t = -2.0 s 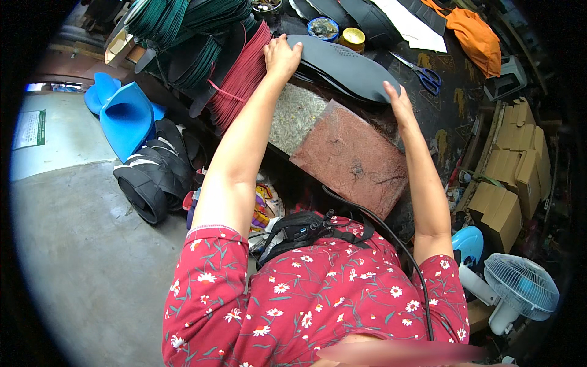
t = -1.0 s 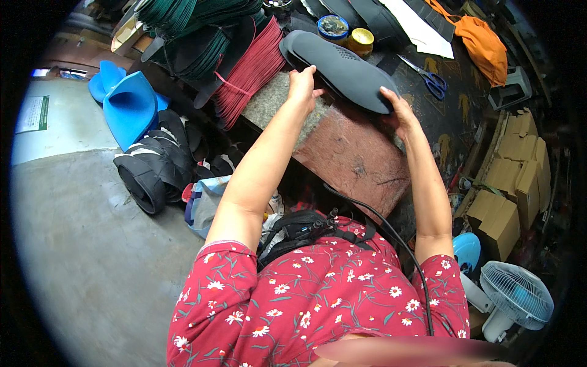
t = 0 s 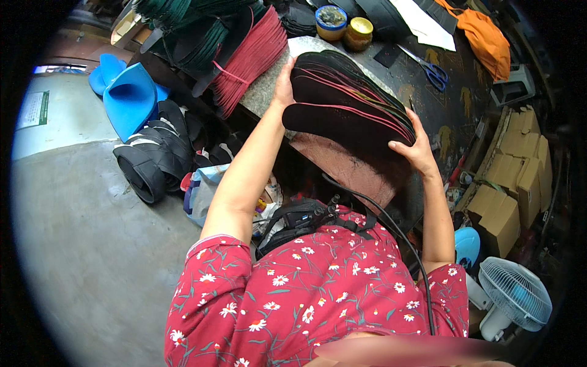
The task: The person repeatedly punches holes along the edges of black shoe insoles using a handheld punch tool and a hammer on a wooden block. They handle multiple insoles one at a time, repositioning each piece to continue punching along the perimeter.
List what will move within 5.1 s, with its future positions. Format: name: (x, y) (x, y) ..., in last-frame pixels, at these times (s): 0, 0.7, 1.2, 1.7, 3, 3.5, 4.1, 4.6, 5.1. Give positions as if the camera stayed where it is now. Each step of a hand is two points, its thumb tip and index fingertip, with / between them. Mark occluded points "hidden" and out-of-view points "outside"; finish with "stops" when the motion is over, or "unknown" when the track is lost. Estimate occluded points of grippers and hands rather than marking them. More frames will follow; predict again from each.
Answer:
stack of black insoles with red and yellow edges: (349, 103) (372, 124) (401, 99) (372, 123) (408, 144) (392, 140) (354, 108) (359, 113) (351, 102)
reddish-brown rectangular block: (353, 167) (353, 167) (353, 167) (353, 167) (358, 162) (340, 130) (348, 110) stops
left hand: (290, 56)/(307, 56) (356, 133)/(356, 75) (294, 66)/(281, 46) (283, 53)/(330, 56) (313, 162)/(324, 127) (299, 140)/(321, 113) (346, 104)/(341, 68) (322, 122)/(339, 80) (325, 107)/(322, 72)
right hand: (391, 143)/(404, 110) (400, 160)/(401, 118) (422, 141)/(422, 113) (400, 161)/(395, 136) (420, 180)/(416, 149) (402, 167)/(404, 142) (369, 136)/(374, 90) (389, 143)/(392, 103) (396, 96)/(413, 78)

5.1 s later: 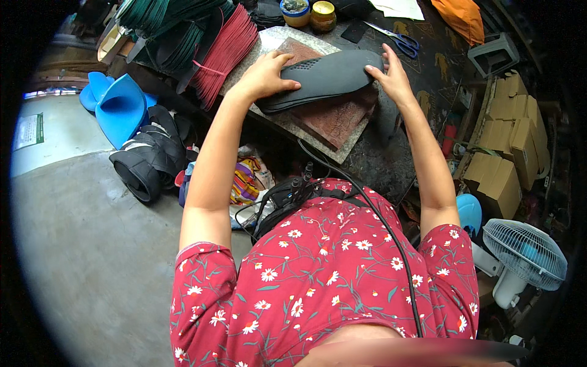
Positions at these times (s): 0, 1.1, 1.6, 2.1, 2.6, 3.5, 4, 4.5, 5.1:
stack of black insoles with red and yellow edges: (323, 79) (333, 88) (342, 89) (374, 77) (376, 82) (364, 72) (353, 76) (434, 86) (376, 89)
stack of dark gray insoles with red and yellow edges: hidden hidden (290, 84) (290, 84) (290, 84) (290, 84) (290, 84) (324, 74) (288, 81)
left hand: (298, 86)/(291, 55) (300, 88)/(292, 69) (326, 102)/(321, 84) (359, 85)/(362, 77) (362, 98)/(363, 79) (335, 69)/(345, 68) (342, 63)/(351, 84) (295, 88)/(290, 61) (336, 79)/(332, 70)
right hand: (367, 67)/(381, 49) (347, 96)/(338, 96) (352, 95)/(338, 96) (384, 83)/(381, 70) (397, 87)/(399, 70) (389, 85)/(387, 66) (373, 83)/(368, 69) (444, 90)/(444, 83) (395, 95)/(380, 86)

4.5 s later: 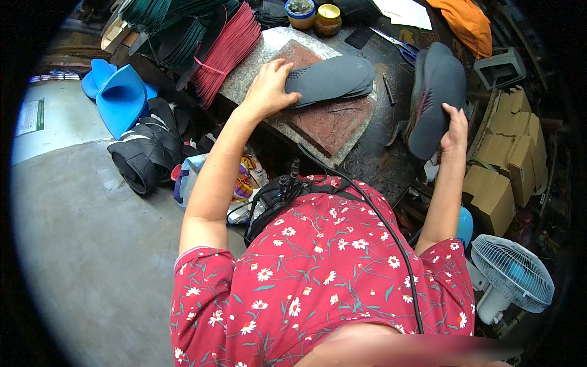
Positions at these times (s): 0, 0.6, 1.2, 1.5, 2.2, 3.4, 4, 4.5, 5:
stack of black insoles with red and yellow edges: (435, 99) (374, 100) (434, 101) stops
stack of dark gray insoles with red and yellow edges: (323, 81) (287, 85) (319, 83) (312, 85) (315, 100) (337, 72) (327, 87) (320, 87) (318, 88)
left hand: (294, 92)/(291, 65) (335, 86)/(332, 77) (304, 95)/(292, 75) (280, 114)/(266, 126) (283, 111)/(281, 78) (325, 90)/(336, 96) (317, 94)/(322, 86) (309, 91)/(314, 86) (297, 85)/(306, 83)
right hand: (444, 103)/(446, 96) (394, 106)/(380, 95) (437, 104)/(452, 105) (389, 66)/(396, 45) (359, 122)/(352, 96) (355, 108)/(351, 100) (345, 89)/(344, 77) (342, 92)/(344, 76) (347, 92)/(350, 77)

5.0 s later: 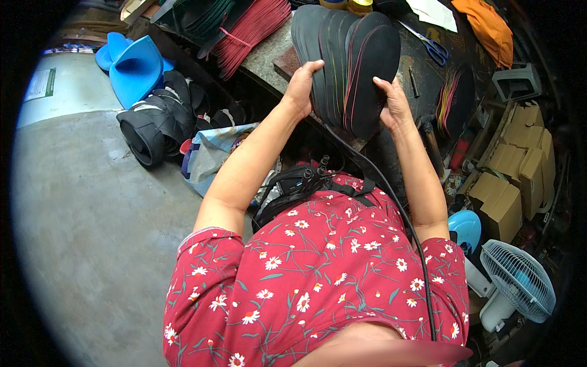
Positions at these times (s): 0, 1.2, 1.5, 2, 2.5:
stack of dark gray insoles with red and yellow edges: (346, 70) (392, 77) (373, 71) (371, 69) (350, 53)
left hand: (327, 62)/(334, 63) (329, 60)/(338, 62) (376, 73)/(364, 57) (375, 101)/(371, 70) (355, 45)/(352, 51)
right hand: (375, 77)/(378, 64) (413, 88)/(404, 81) (380, 87)/(385, 66) (351, 95)/(364, 67) (453, 107)/(458, 105)

